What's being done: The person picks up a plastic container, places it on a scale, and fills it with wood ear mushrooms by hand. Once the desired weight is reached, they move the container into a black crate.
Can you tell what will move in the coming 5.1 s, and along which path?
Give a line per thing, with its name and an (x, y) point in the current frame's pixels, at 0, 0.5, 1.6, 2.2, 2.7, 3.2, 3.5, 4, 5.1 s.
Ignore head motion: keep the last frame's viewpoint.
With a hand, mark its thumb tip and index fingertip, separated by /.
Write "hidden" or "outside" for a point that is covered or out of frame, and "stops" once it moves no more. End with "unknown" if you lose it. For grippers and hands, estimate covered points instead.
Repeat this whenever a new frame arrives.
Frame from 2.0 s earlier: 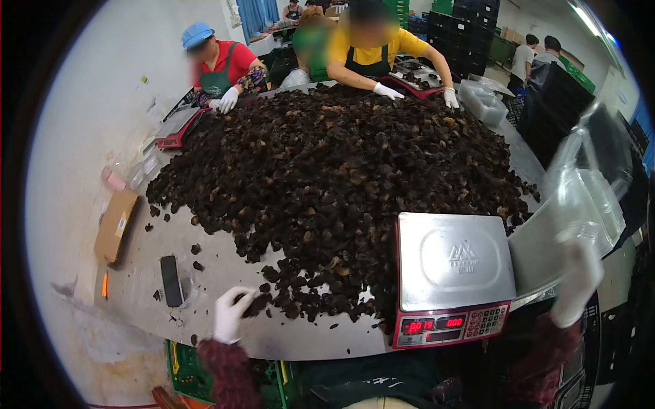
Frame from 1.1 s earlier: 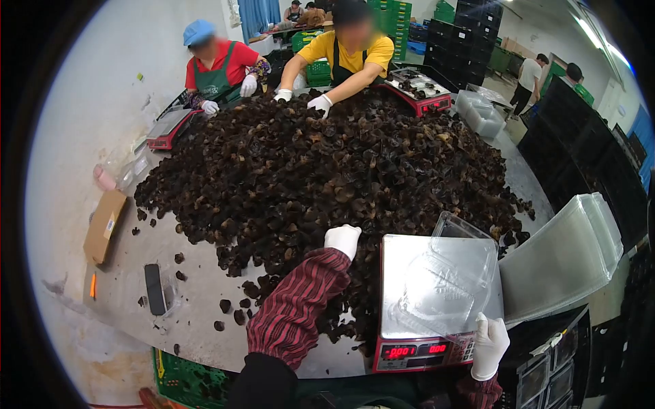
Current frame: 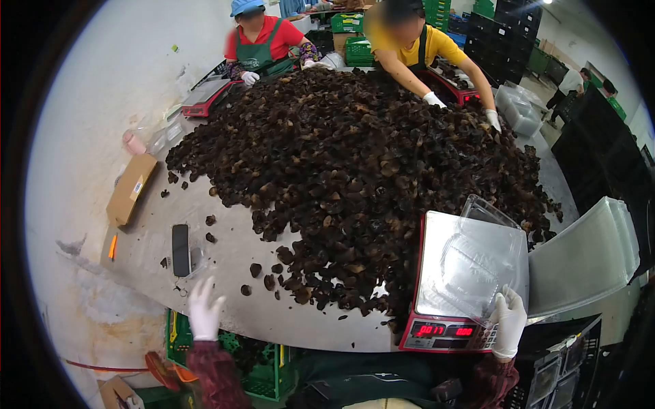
clear plastic clamshell container: (475, 268) (470, 266) (458, 256) stops
handful of wood ear mushrooms: hidden (347, 260) (456, 281) (456, 281) (467, 274) (465, 279) (470, 279) (470, 283) (448, 276)
left hand: (222, 302)/(211, 279) (351, 261)/(355, 251) (380, 266)/(384, 242) (361, 283)/(359, 278) (474, 296)/(483, 275) (454, 293)/(469, 271) (456, 295)/(468, 269) (475, 297)/(497, 268) (351, 240)/(358, 223)
right hand: (500, 296)/(503, 289) (497, 299)/(498, 294) (501, 287)/(506, 276) (503, 288)/(510, 276) (488, 288)/(501, 271) (477, 289)/(485, 286) (502, 288)/(504, 292) (528, 276)/(520, 278) (450, 286)/(464, 273)

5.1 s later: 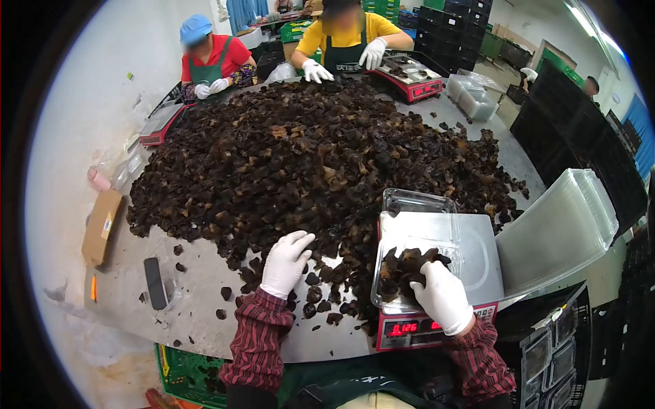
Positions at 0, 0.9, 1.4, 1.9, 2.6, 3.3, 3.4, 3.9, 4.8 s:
handful of wood ear mushrooms: (409, 274) (417, 277) (417, 277) (428, 279) (417, 275) stops
left hand: (307, 253)/(311, 236) (225, 345)/(219, 328) (310, 244)/(310, 234) (426, 285)/(434, 277) (411, 297)/(419, 282) (225, 338)/(217, 317) (249, 316)/(242, 289) (272, 266)/(275, 257) (373, 234)/(377, 223)
right hand: (412, 285)/(424, 270) (406, 217)/(412, 214) (479, 268)/(477, 273) (460, 284)/(468, 271) (442, 270)/(447, 265) (489, 280)/(483, 280) (486, 280)/(480, 280) (476, 289)/(473, 291) (474, 290)/(469, 296)

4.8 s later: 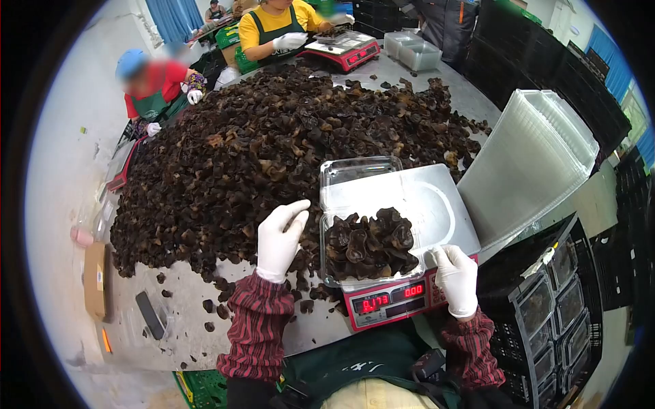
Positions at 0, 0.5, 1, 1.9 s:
clear plastic clamshell container: (368, 223) (368, 224) (371, 249) (541, 321)
handful of wood ear mushrooms: (369, 245) (369, 245) (369, 250) (550, 328)
left hand: (306, 215)/(308, 203) (321, 197)/(316, 178) (329, 282)/(322, 253) (338, 309)/(342, 297)
right hand: (435, 249)/(432, 256) (436, 252)/(431, 264) (418, 271)/(415, 280) (595, 329)/(591, 327)

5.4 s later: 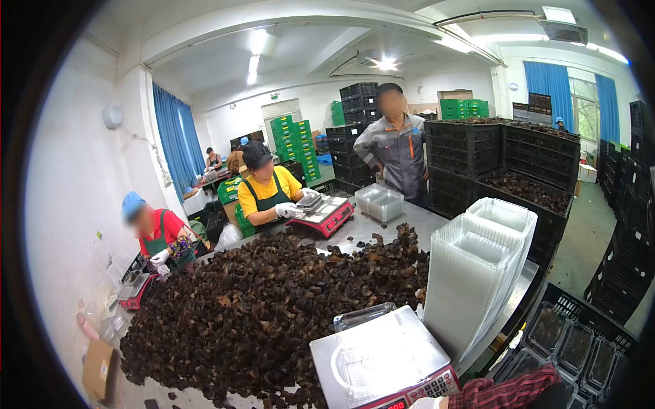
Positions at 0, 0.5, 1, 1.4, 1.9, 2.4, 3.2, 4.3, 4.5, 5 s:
handful of wood ear mushrooms: hidden hidden hidden hidden hidden hidden hidden (280, 397) (270, 383) (377, 367)

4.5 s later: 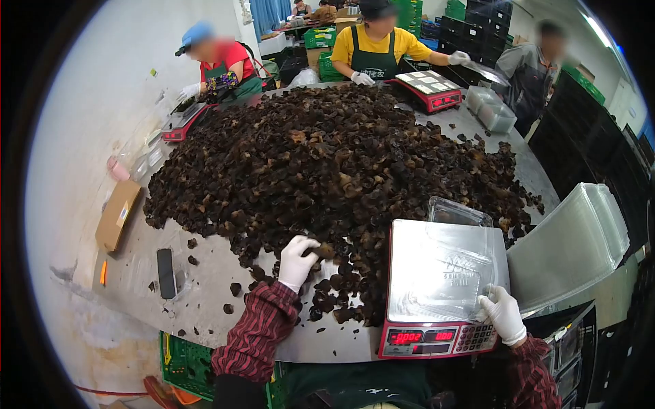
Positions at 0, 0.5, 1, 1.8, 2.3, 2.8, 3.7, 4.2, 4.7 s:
handful of wood ear mushrooms: (319, 253) (453, 284) (442, 291) (434, 289) (458, 290) (455, 292) (438, 289) (448, 287) (448, 287)
left hand: (317, 254)/(319, 246) (452, 302)/(462, 294) (354, 281)/(361, 253) (411, 260)/(417, 254) (444, 288)/(459, 276) (447, 284)/(452, 270) (214, 327)/(216, 319) (302, 342)/(308, 355) (223, 338)/(220, 325)
right hand: (482, 298)/(486, 290) (479, 300)/(480, 291) (482, 296)/(484, 291) (452, 286)/(447, 271) (475, 291)/(472, 285) (481, 291)/(476, 284) (448, 276)/(456, 272) (427, 311)/(424, 308) (514, 290)/(509, 297)

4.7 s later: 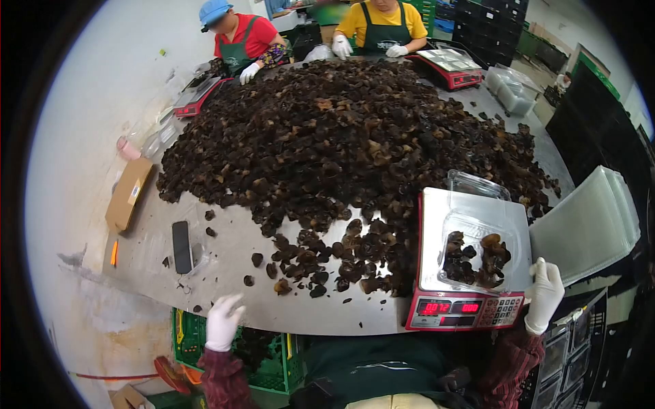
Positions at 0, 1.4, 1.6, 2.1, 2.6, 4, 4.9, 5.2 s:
clear plastic clamshell container: (476, 233) (476, 233) (476, 233) (476, 233) (476, 233) (476, 233) (455, 237) (465, 228)
left hand: (244, 312)/(241, 298) (465, 264)/(488, 255) (464, 254)/(491, 243) (382, 220)/(386, 213) (473, 266)/(488, 252) (353, 254)/(360, 249) (437, 206)/(437, 191) (446, 189)/(444, 170)
right hand: (540, 263)/(535, 269) (502, 278)/(498, 274) (503, 278)/(498, 275) (508, 279)/(504, 277) (508, 283)/(505, 280) (525, 289)/(521, 288) (517, 286)/(508, 298) (525, 279)/(506, 294)

